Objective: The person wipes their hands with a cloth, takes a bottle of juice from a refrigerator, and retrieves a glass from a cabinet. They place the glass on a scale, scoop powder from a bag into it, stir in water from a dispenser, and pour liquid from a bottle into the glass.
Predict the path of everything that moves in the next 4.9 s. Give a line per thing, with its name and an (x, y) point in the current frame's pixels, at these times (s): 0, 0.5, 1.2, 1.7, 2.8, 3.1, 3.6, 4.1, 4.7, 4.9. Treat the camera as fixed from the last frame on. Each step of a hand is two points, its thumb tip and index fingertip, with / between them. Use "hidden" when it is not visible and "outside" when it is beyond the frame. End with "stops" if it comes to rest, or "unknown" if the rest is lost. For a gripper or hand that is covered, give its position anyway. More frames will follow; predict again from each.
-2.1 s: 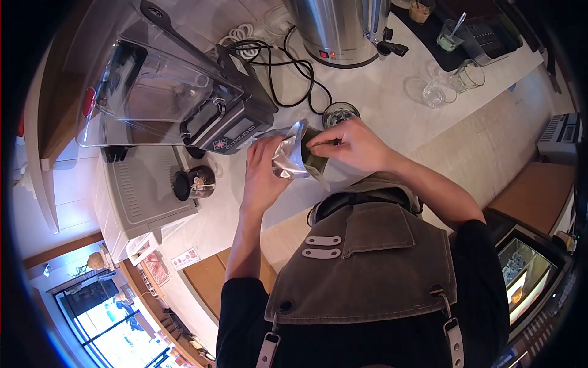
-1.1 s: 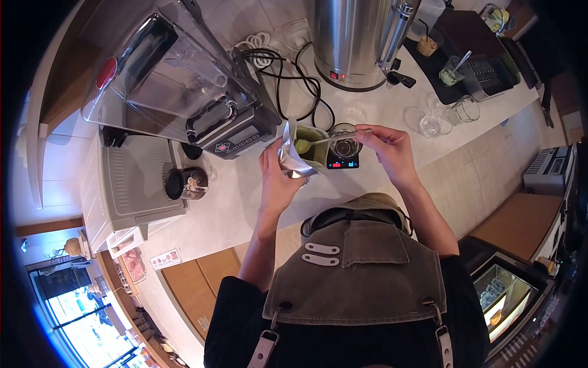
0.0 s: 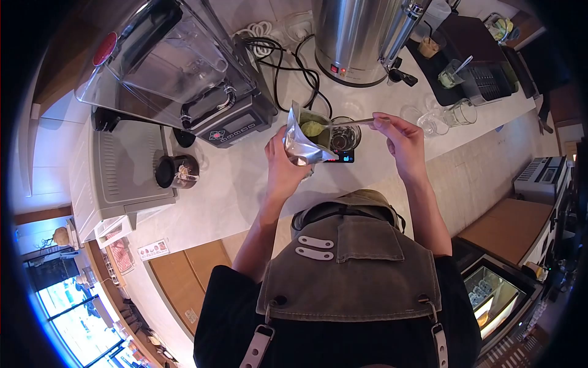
foil pouch of green powder: (307, 138) (291, 138) (288, 142) (293, 149) (300, 145) (296, 143) (284, 145) stops
long metal spoon: (342, 124) (374, 128) (355, 120) (319, 147) (342, 129) (368, 125) (370, 133) (372, 128) (371, 132) (376, 127)
left hand: (309, 165)/(286, 126) (296, 164)/(269, 131) (289, 169)/(264, 132) (300, 169)/(281, 132) (301, 171)/(279, 135) (297, 168)/(274, 134) (289, 169)/(262, 136) (286, 170)/(260, 137) stops
right hand: (379, 121)/(374, 117) (410, 128)/(407, 119) (394, 131)/(391, 116) (317, 155)/(306, 149) (379, 125)/(374, 119) (407, 125)/(403, 120) (396, 132)/(394, 126) (405, 129)/(403, 123) (403, 132)/(401, 126) (412, 129)/(409, 124)

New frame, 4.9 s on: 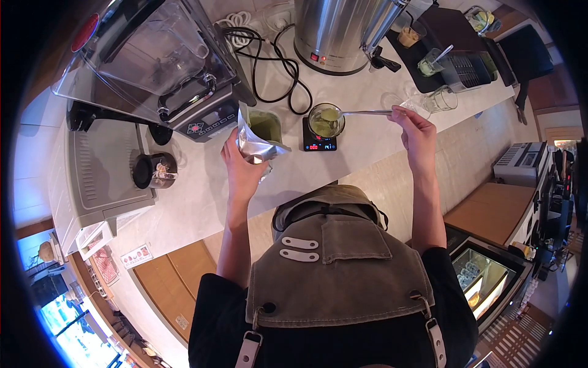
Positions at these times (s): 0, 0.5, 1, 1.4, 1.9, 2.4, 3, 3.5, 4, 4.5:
foil pouch of green powder: (261, 135) (262, 136) (261, 136) (262, 136) (260, 135) (262, 134) (276, 133) (271, 140) (245, 152) (237, 169)
long metal spoon: (360, 112) (364, 109) (356, 117) (357, 116) (359, 114) (368, 107) (303, 128) (332, 104) (336, 122) (336, 122)
left hand: (268, 160)/(237, 129) (270, 159)/(239, 128) (268, 160)/(238, 128) (267, 159)/(237, 128) (266, 159)/(237, 128) (268, 159)/(238, 126) (284, 162)/(255, 123) (273, 167)/(244, 128) (235, 183)/(222, 161) (212, 186)/(209, 177)
right hand: (397, 113)/(393, 109) (403, 111)/(399, 107) (386, 117)/(384, 111) (389, 115)/(386, 110) (395, 114)/(392, 110) (409, 110)/(404, 103) (327, 130)/(320, 120) (373, 111)/(373, 99) (346, 127)/(355, 106) (246, 161)/(248, 152)

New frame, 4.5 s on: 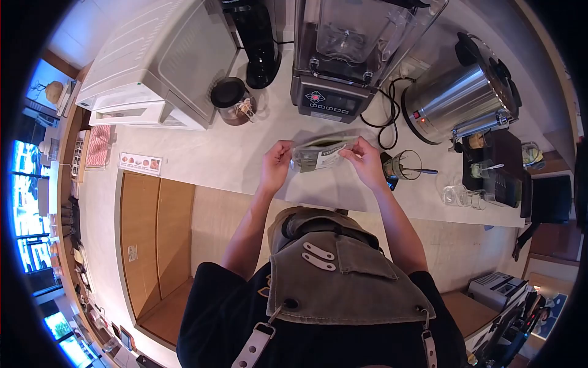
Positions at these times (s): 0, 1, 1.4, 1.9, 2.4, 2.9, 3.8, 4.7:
foil pouch of green powder: (321, 154) (309, 139) (306, 143) (300, 141) (296, 131) (285, 124) stops
long metal spoon: (419, 170) (419, 170) (419, 170) (419, 170) (419, 170) (419, 170) (434, 176) (459, 161)
clear faceted glass of matcha: (404, 166) (404, 166) (404, 166) (404, 166) (404, 166) (404, 166) (425, 173) (467, 158)
small black digital scale: (389, 175) (389, 175) (389, 175) (389, 175) (389, 175) (389, 175) (388, 173) (346, 151)
left hand: (292, 152)/(294, 143) (293, 126)/(293, 126) (301, 136)/(296, 126) (293, 130)/(293, 124) (279, 115)/(280, 110) (264, 110)/(269, 99) (379, 188)/(396, 153) (430, 167)/(428, 143)
right hand: (340, 153)/(345, 148) (327, 131)/(329, 125) (316, 133)/(319, 126) (309, 128)/(314, 123) (317, 118)/(317, 112) (309, 116)/(305, 102) (410, 181)/(438, 163) (457, 164)/(464, 156)

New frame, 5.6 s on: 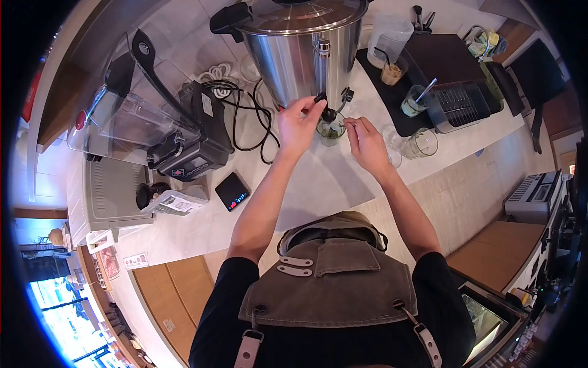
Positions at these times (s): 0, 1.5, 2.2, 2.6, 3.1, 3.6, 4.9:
long metal spoon: (342, 125) (338, 130) (327, 141) (335, 144) (326, 153) (321, 151) (329, 149)
clear faceted glass of matcha: (331, 127) (328, 135) (324, 142) (325, 145) (322, 149) (320, 154) (320, 156)
left hand: (322, 105)/(317, 99) (335, 150)/(317, 121) (333, 158)/(317, 128) (330, 162)/(316, 131) (330, 166)/(318, 136) (326, 171)/(314, 138) (326, 174)/(309, 135)
right hand: (350, 127)/(348, 124) (344, 133)/(344, 131) (332, 143)/(331, 140) (338, 146)/(339, 144) (329, 155)/(328, 151) (323, 156)/(323, 154) (333, 151)/(336, 149)

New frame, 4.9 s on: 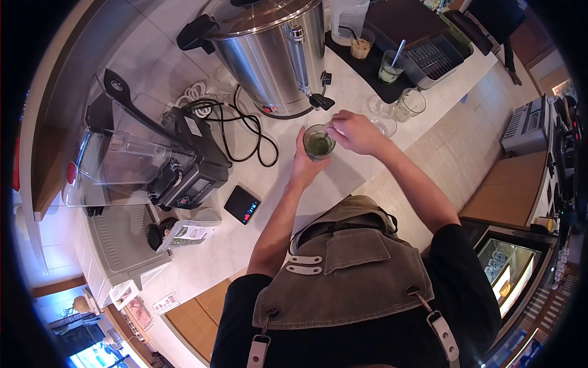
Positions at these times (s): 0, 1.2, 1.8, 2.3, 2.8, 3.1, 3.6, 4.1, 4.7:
long metal spoon: (326, 132) (321, 136) (317, 142) (323, 137) (327, 137) (325, 137) (327, 139) (327, 146) (325, 140)
right hand: (330, 133)/(332, 130) (323, 138)/(325, 137) (323, 144)/(323, 141) (328, 138)/(327, 136) (332, 136)/(330, 132) (327, 138)/(325, 135) (333, 137)/(331, 136) (330, 145)/(329, 143) (331, 139)/(329, 137)

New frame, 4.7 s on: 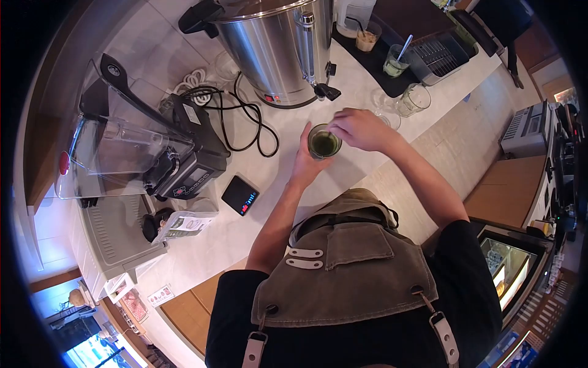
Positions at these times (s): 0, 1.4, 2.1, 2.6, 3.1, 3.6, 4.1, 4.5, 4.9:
long metal spoon: (329, 132) (306, 99) (112, 121) (99, 175) (92, 211) (103, 256) (116, 236) (134, 215) (153, 201)
clear faceted glass of matcha: (323, 142) (286, 130) (199, 155) (171, 201) (163, 228) (156, 228) (167, 215) (173, 221) (191, 201)
left hand: (334, 158)/(311, 124) (319, 162)/(287, 111) (200, 174)/(175, 118) (160, 240)/(129, 149) (170, 250)/(119, 179) (172, 253)/(121, 188) (181, 235)/(130, 173) (193, 239)/(131, 184) (212, 222)/(160, 171)
right hand: (335, 130)/(333, 128) (301, 93)/(303, 103) (60, 104)/(81, 100) (63, 171)/(74, 156) (42, 198)/(45, 184) (81, 267)/(88, 235) (96, 241)/(106, 217) (109, 221)/(117, 201) (127, 206)/(135, 186)

